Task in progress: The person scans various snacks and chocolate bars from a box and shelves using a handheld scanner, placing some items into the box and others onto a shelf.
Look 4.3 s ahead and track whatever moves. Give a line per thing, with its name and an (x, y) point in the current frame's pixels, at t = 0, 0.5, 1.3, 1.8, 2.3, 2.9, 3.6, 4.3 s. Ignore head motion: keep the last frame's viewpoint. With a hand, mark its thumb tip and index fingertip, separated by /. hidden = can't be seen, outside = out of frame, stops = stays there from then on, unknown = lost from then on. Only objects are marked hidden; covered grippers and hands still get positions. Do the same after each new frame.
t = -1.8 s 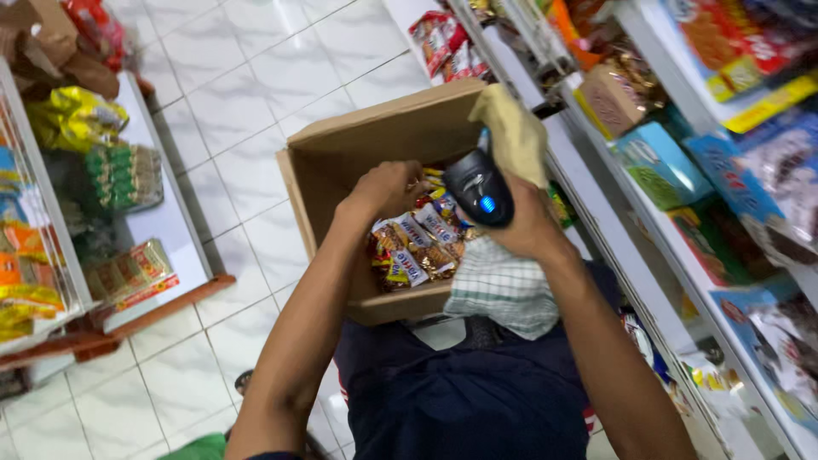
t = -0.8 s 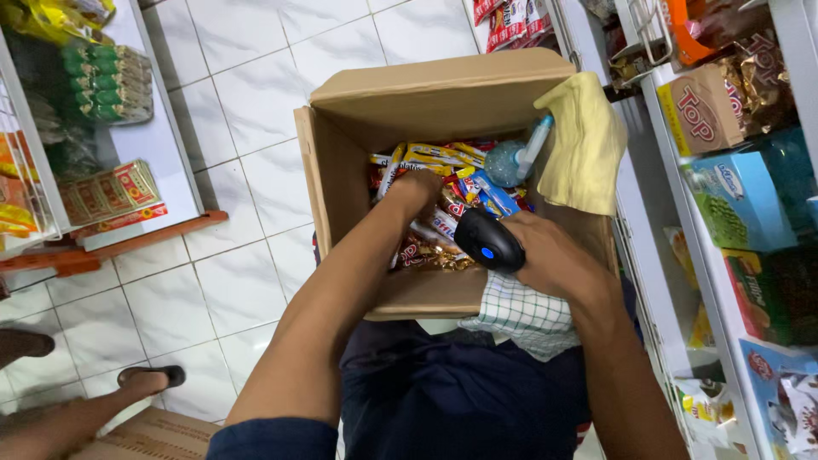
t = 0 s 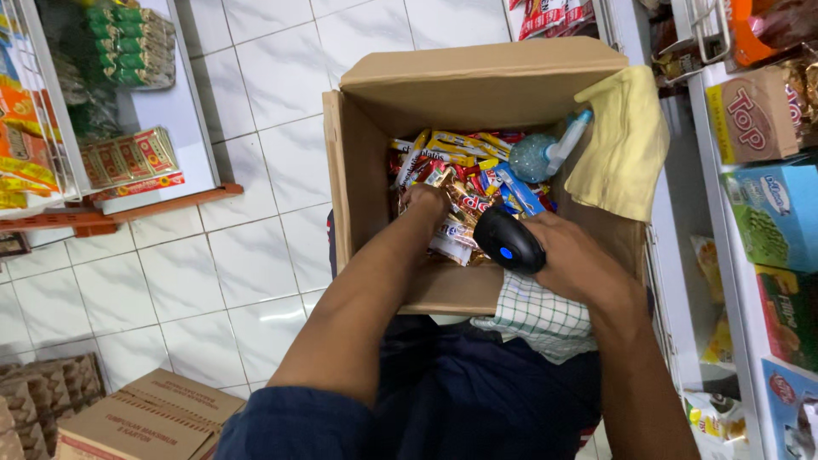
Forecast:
black handheld barcode scanner: (510, 240) (543, 202) outside outside (714, 459) outside outside (726, 455)
white Waffle snack packet: hidden (482, 226) (667, 400) (631, 430) (619, 429) (618, 400) (619, 422) (654, 393)
white Waffle snack packet: hidden hidden (590, 398) (620, 369) (615, 376) (603, 364) (609, 378) (654, 395)
left hand: (440, 211)/(439, 208) (456, 229)/(451, 222) (594, 434)/(611, 376) (609, 414)/(621, 380) (605, 437)/(621, 393) (584, 417)/(595, 370) (599, 433)/(610, 384) (622, 440)/(627, 405)
right hand: (524, 261)/(512, 238) (544, 229)/(555, 210) (656, 409)/(713, 420) (642, 438)/(695, 437) (643, 437)/(673, 420) outside outside/(708, 448) (662, 429)/(685, 411)

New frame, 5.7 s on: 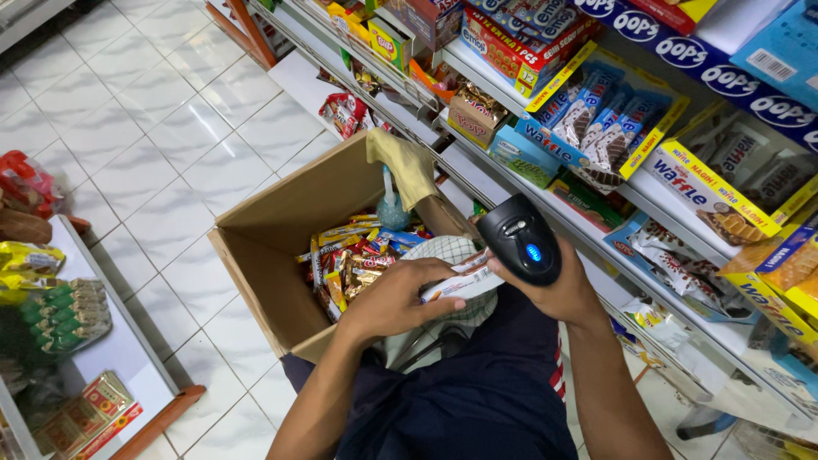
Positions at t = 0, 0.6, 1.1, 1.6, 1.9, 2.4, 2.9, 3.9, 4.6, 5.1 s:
black handheld barcode scanner: (520, 240) (531, 238) (512, 277) (557, 285) (587, 290) (616, 313) (620, 316) (619, 279) (573, 308) (574, 308)
white Waffle snack packet: (465, 284) (463, 279) (453, 234) (504, 231) (549, 243) (571, 256) (569, 262) (558, 278) (558, 238) (562, 238)
white Waffle snack packet: (467, 267) (465, 261) (443, 220) (490, 216) (537, 228) (558, 239) (557, 247) (545, 283) (522, 245) (524, 246)
left hand: (462, 307)/(459, 281) (456, 298)/(454, 275) (445, 261)/(435, 245) (491, 257)/(482, 236) (534, 264)/(531, 247) (556, 275)/(551, 255) (553, 283)/(548, 266) (557, 285)/(556, 286) (518, 247)/(524, 254) (522, 250)/(527, 257)
right hand: (494, 266)/(498, 240) (494, 256)/(501, 239) (490, 301)/(510, 261) (531, 308)/(549, 271) (558, 310)/(583, 266) (585, 333)/(612, 288) (590, 339)/(614, 301) (588, 302)/(606, 274) (543, 334)/(545, 325) (543, 334)/(544, 326)

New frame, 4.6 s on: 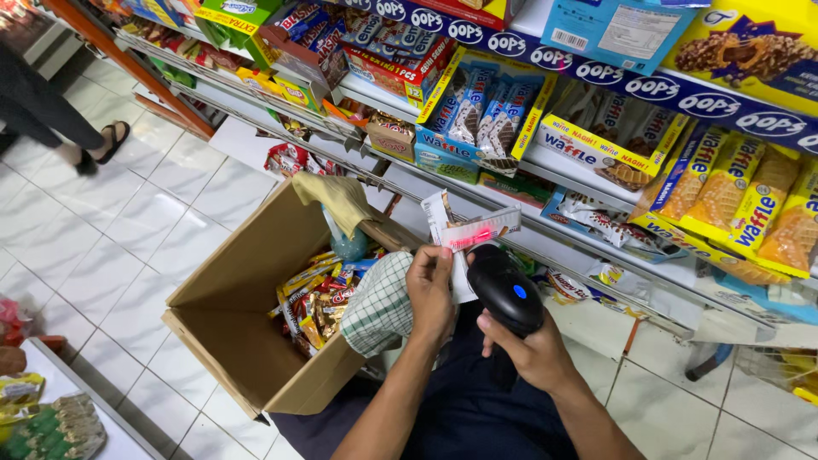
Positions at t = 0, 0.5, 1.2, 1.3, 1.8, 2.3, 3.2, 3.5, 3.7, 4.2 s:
black handheld barcode scanner: (505, 291) (505, 291) (503, 295) (503, 295) (503, 295) (503, 293) (542, 275) (538, 272) (539, 266) (514, 302)
white Waffle snack packet: (478, 231) (480, 231) (481, 232) (481, 232) (478, 232) (480, 231) (504, 300) (500, 296) (497, 291) (467, 279)
white Waffle snack packet: (449, 247) (451, 247) (450, 249) (450, 249) (450, 249) (450, 248) (480, 260) (474, 258) (472, 254) (450, 246)
left hand: (446, 249)/(453, 254) (449, 251)/(456, 256) (448, 252)/(455, 257) (448, 252)/(456, 258) (447, 252)/(454, 256) (448, 251)/(455, 256) (488, 279)/(484, 279) (483, 275)/(477, 275) (478, 269)/(478, 268) (455, 260)/(459, 257)
right hand: (484, 324)/(486, 314) (484, 324)/(485, 315) (480, 327)/(483, 318) (480, 326)/(483, 318) (481, 327)/(484, 317) (481, 326)/(485, 317) (504, 299)/(515, 275) (501, 294)/(510, 273) (500, 288)/(509, 267) (533, 326)/(524, 292)

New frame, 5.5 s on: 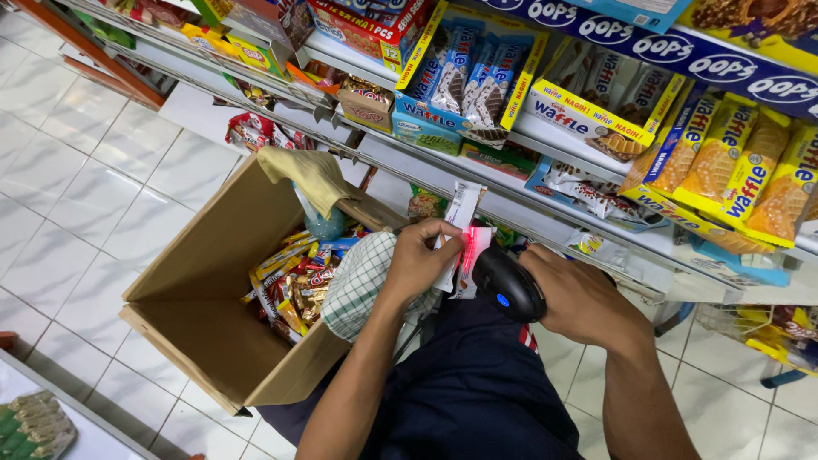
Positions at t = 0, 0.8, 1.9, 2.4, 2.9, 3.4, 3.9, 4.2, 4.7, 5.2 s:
black handheld barcode scanner: (509, 284) (560, 236) (694, 247) (675, 173) (670, 197) (676, 204) (671, 201) (646, 208) (638, 203) (643, 198)
white Waffle snack packet: (473, 261) (524, 248) (702, 209) (676, 144) (682, 116) stops
white Waffle snack packet: (456, 227) (495, 220) (621, 168) (601, 210) (585, 197) (607, 127) (606, 107) (596, 108) stops
left hand: (462, 242)/(462, 240) (498, 268)/(496, 256) (600, 183)/(607, 140) (589, 224)/(586, 189) (562, 214)/(571, 183) (580, 155)/(631, 109) (594, 188)/(618, 149) (592, 184)/(614, 163) (583, 192)/(614, 154) (603, 201)/(613, 160)
right hand: (537, 303)/(525, 271) (555, 254)/(535, 243) (640, 254)/(669, 231) (633, 198)/(638, 183) (624, 207)/(642, 199) (628, 208)/(641, 189) (622, 207)/(634, 198) (603, 210)/(626, 201) (596, 204)/(628, 191) (602, 202)/(628, 194)

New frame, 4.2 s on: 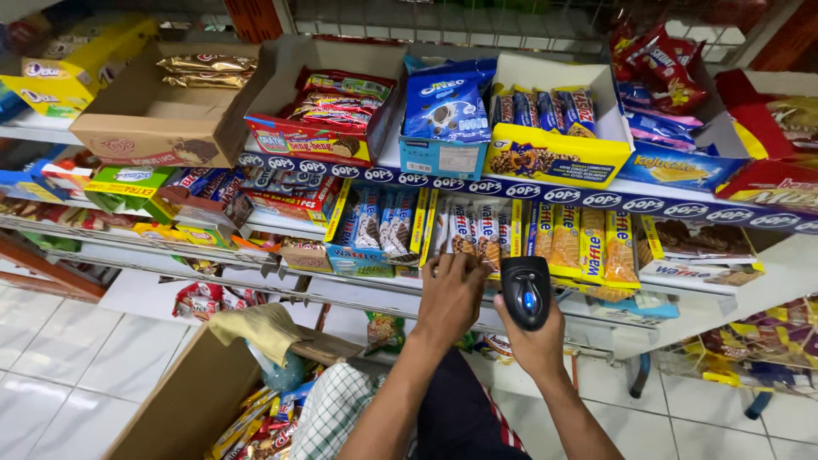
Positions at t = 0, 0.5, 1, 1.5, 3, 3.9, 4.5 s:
black handheld barcode scanner: (525, 291) (517, 290) (521, 285) (505, 291) (259, 435) (199, 400) (255, 379)
gold Top chocolate bar: hidden hidden hidden hidden hidden (215, 433) outside
left hand: (480, 283)/(488, 265) (479, 289)/(488, 257) (495, 293)/(490, 262) (469, 299)/(467, 274) (284, 458)/(263, 412) (229, 458)/(208, 445) outside/(210, 447)
right hand: (497, 300)/(512, 289) (488, 297)/(508, 282) (494, 294)/(512, 283) (484, 296)/(508, 270) (275, 416)/(258, 427) (218, 419)/(202, 394) (236, 430)/(235, 393)

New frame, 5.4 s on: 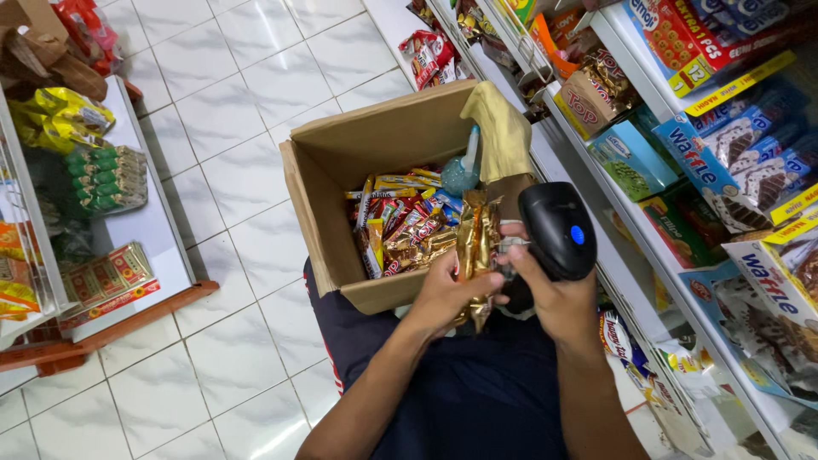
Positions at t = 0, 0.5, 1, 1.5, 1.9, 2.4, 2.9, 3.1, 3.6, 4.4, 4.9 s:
black handheld barcode scanner: (557, 230) (581, 216) (571, 228) (561, 233) (550, 238) (566, 241) (612, 248) (611, 263) (554, 307) (608, 276) (610, 270)
gold Top chocolate bar: (481, 256) (497, 268) (498, 262) (472, 244) (454, 229) (469, 222) (503, 225) (504, 217) (497, 208) (546, 245) (504, 277)
gold Top chocolate bar: (467, 249) (464, 248) (464, 265) (439, 255) (423, 250) (444, 253) (476, 259) (481, 254) (478, 245) (474, 267) (473, 275)
left hand: (496, 278)/(496, 256) (479, 273)/(491, 252) (506, 295)/(488, 247) (475, 266)/(463, 240) (456, 240)/(443, 227) (466, 235)/(456, 225) (497, 236)/(487, 228) (504, 232)/(496, 226) (502, 221)/(490, 210) (491, 250)/(505, 245) (489, 273)/(515, 282)
right hand: (514, 251)/(524, 219) (531, 244)/(553, 214) (516, 251)/(543, 217) (517, 257)/(528, 225) (498, 263)/(516, 240) (507, 264)/(530, 235) (542, 267)/(576, 240) (563, 269)/(573, 253) (521, 321)/(523, 301) (556, 284)/(575, 259) (558, 276)/(575, 254)

